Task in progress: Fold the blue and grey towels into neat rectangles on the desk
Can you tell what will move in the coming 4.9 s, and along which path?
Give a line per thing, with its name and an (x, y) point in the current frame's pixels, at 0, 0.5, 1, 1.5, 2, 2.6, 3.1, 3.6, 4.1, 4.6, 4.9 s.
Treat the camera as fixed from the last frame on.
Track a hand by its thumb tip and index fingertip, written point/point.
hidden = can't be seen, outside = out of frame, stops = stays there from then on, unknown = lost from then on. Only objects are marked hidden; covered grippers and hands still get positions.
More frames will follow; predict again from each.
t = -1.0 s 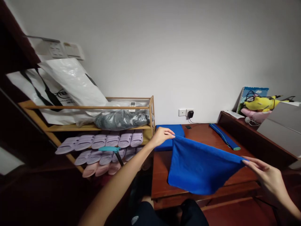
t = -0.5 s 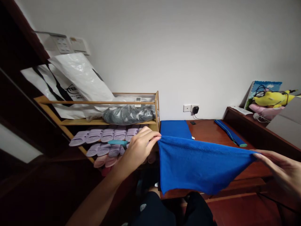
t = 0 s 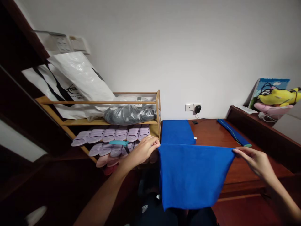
plain blue towel: (193, 176) (186, 167) (185, 166) stops
left hand: (159, 143)/(158, 148) (164, 136)/(163, 139) (167, 137)/(166, 135) (179, 142)/(181, 135) (174, 144)/(172, 137) (170, 161)/(171, 154) (162, 183)/(161, 186) (159, 180)/(158, 185) (155, 186)/(160, 178) (177, 177)/(179, 161) (182, 164)/(181, 153)
right hand: (235, 152)/(234, 152) (208, 138)/(209, 142) (199, 136)/(201, 140) (184, 139)/(184, 135) (193, 143)/(196, 138) (195, 159)/(195, 154) (212, 189)/(212, 194) (214, 186)/(219, 197) (210, 190)/(206, 188) (211, 188)/(216, 194) (192, 166)/(193, 156)

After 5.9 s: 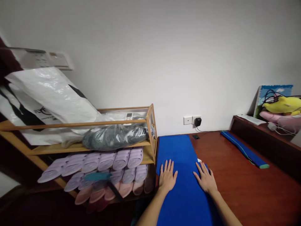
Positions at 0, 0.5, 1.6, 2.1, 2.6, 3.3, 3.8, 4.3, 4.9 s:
plain blue towel: (186, 198) (189, 206) (187, 197) (182, 198) (182, 196) (184, 190) (183, 186) (187, 190) (183, 186)
plain blue towel: (176, 149) (178, 158) stops
left hand: (177, 171)/(174, 161) (179, 188)/(176, 174) (163, 163)/(160, 164) (172, 176)/(171, 164) (172, 178)/(169, 167) (161, 176)/(164, 173) (164, 175)/(158, 174) (160, 163)/(158, 164) (166, 165)/(166, 158)

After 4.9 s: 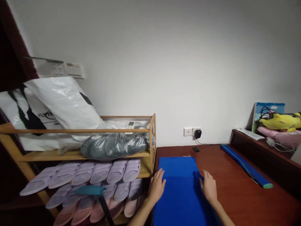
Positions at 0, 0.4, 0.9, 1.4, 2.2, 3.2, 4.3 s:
plain blue towel: (183, 205) (182, 207) (183, 213) (182, 210) outside (187, 209) (178, 189)
left hand: (165, 179)/(166, 172) (173, 188)/(171, 177) (172, 198)/(170, 184) (158, 189)/(159, 185) (154, 191)/(155, 190) (157, 161)/(156, 160) (167, 174)/(165, 163)
right hand: (199, 178)/(198, 173) (193, 183)/(195, 174) (196, 191)/(197, 180) (204, 188)/(201, 184) (230, 189)/(225, 187) (218, 160)/(215, 160) (186, 172)/(189, 163)

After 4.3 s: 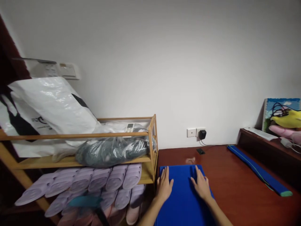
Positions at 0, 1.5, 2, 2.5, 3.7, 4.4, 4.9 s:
plain blue towel: (183, 198) (187, 201) (190, 212) (190, 209) (180, 174) (179, 171) (179, 171)
left hand: (171, 180)/(168, 167) (179, 211)/(178, 191) outside outside (179, 213)/(176, 194) (177, 207)/(175, 190) (176, 204)/(175, 188)
right hand: (191, 177)/(195, 167) (196, 205)/(197, 189) outside unknown

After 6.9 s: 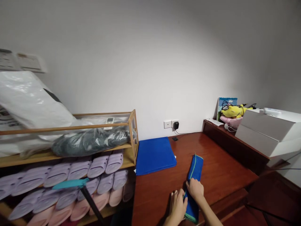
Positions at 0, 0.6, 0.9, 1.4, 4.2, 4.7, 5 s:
blue towel with green trim: (194, 187) (182, 194) (179, 196) (181, 191) (172, 195) (173, 195) (175, 195)
left hand: (184, 198)/(185, 196) (170, 218)/(173, 217) (173, 199)/(174, 192) (167, 200)/(169, 194) (160, 214)/(161, 194) stops
right hand: (186, 180)/(189, 184) (182, 193)/(182, 188) (178, 195)/(181, 189) (195, 189)/(194, 191) (207, 191)/(202, 182) (202, 187)/(200, 178) (195, 190)/(192, 182)

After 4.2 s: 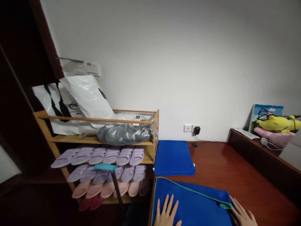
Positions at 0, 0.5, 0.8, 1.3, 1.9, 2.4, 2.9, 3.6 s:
blue towel with green trim: (193, 207) (195, 210) (197, 210) (197, 202) (200, 196) (200, 200) (203, 198) (199, 191)
left hand: (176, 223)/(179, 200) (177, 222)/(179, 201) (175, 223)/(178, 202) (166, 191)/(166, 185) (157, 193)/(161, 184) (160, 179)/(156, 178) (159, 171)/(156, 174) (158, 168)/(155, 171)
right hand: (234, 216)/(227, 203) (227, 209)/(225, 197) (217, 209)/(214, 198) (241, 201)/(239, 190) (236, 189)/(235, 185) (248, 191)/(244, 185) (261, 193)/(261, 194) (251, 186)/(249, 187)

